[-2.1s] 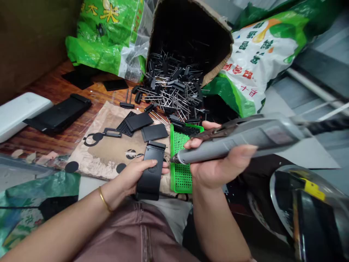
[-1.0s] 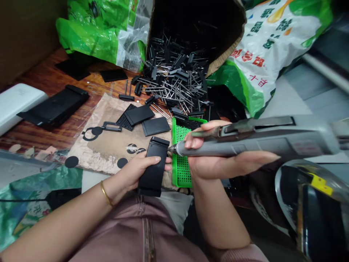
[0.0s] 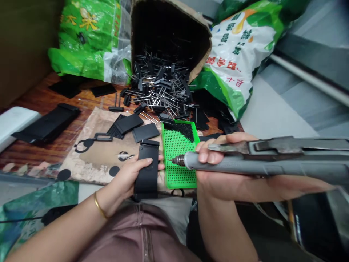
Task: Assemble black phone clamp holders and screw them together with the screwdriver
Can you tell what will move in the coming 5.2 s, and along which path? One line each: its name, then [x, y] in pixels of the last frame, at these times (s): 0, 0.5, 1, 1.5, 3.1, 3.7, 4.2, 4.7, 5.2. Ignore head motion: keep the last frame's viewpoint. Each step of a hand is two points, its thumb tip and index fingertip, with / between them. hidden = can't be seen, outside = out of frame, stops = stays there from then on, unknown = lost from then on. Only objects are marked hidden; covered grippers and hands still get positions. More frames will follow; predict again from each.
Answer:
grey electric screwdriver: [267, 159] [182, 130] [177, 133] [186, 135] hidden [208, 156] [210, 162] [236, 161] [281, 176]
black phone clamp holder: [147, 170] [142, 175] [142, 176] [143, 176] [142, 150] [143, 152] [144, 152] [142, 152] [168, 157]
black cover plate with round mark: hidden hidden hidden hidden [141, 147] [142, 149] [143, 150] [142, 149] [168, 153]
left hand: [156, 160]/[159, 155] [150, 165]/[152, 159] [151, 166]/[153, 161] [153, 167]/[156, 160] [150, 153]/[150, 148] [152, 153]/[152, 148] [153, 154]/[152, 150] [152, 155]/[152, 150] [177, 161]/[178, 153]
right hand: [340, 179]/[227, 141] [203, 133]/[153, 124] [203, 139]/[150, 132] [220, 142]/[157, 128] unknown

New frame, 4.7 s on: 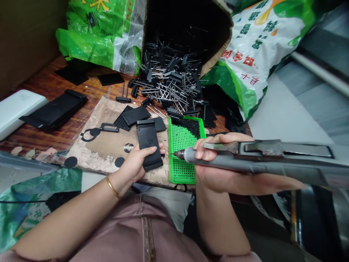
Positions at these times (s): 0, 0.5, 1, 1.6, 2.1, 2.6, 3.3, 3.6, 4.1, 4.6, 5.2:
grey electric screwdriver: [264, 160] [310, 178] [260, 174] [217, 154] [221, 161] [262, 164] [237, 160] stops
black phone clamp holder: [149, 145] [176, 152] [151, 146] [152, 147] [152, 146] [150, 147] [155, 147] [135, 153] [114, 156] [123, 160] [126, 162]
black cover plate with round mark: [149, 142] [176, 148] [151, 144] [152, 144] [153, 144] [150, 145] [155, 145] [135, 153] hidden hidden hidden
left hand: [159, 148]/[159, 144] [186, 157]/[186, 149] [142, 135]/[162, 143] [144, 137]/[163, 138] [146, 137]/[163, 139] [148, 139]/[161, 143] [143, 136]/[163, 134] [125, 143]/[132, 145] [114, 147]/[125, 144] [117, 149]/[127, 149] [119, 148]/[127, 152]

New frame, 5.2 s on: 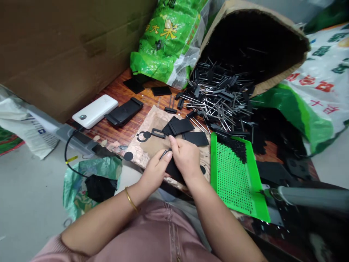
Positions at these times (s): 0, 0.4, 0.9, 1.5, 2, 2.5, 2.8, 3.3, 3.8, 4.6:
black phone clamp holder: [173, 166] [176, 169] [176, 167] [180, 169] [179, 168] [180, 168] [180, 167] [179, 165] [177, 167] [184, 165]
left hand: [173, 152]/[175, 157] [175, 152]/[175, 159] [176, 152]/[177, 159] [179, 153]/[180, 158] [179, 154]/[180, 159] [181, 153]/[180, 158] [182, 153]/[181, 157] [181, 154]/[182, 155] [177, 154]/[180, 154] [179, 149]/[179, 152]
right hand: [171, 138]/[173, 150] [174, 136]/[174, 152] [176, 138]/[176, 149] [179, 136]/[177, 150] [178, 138]/[177, 151] [179, 137]/[177, 151] [179, 136]/[178, 151] [179, 137]/[179, 149] [178, 138]/[178, 149] [189, 132]/[190, 152]

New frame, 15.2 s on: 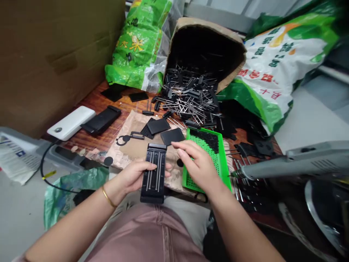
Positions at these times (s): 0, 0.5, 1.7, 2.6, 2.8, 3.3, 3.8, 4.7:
black phone clamp holder: [154, 173] [149, 176] [145, 151] [146, 179] [145, 179] [145, 180] stops
left hand: [157, 167]/[165, 161] [156, 164]/[161, 163] [109, 144]/[149, 142] [151, 169]/[163, 171] [151, 167]/[162, 170] [154, 162]/[161, 171] [156, 164]/[162, 171] [157, 164]/[162, 169]
right hand: [178, 150]/[169, 145] [160, 150]/[153, 146] [166, 153]/[164, 141] [161, 155]/[152, 148] [161, 154]/[151, 148] [159, 155]/[149, 148] stops

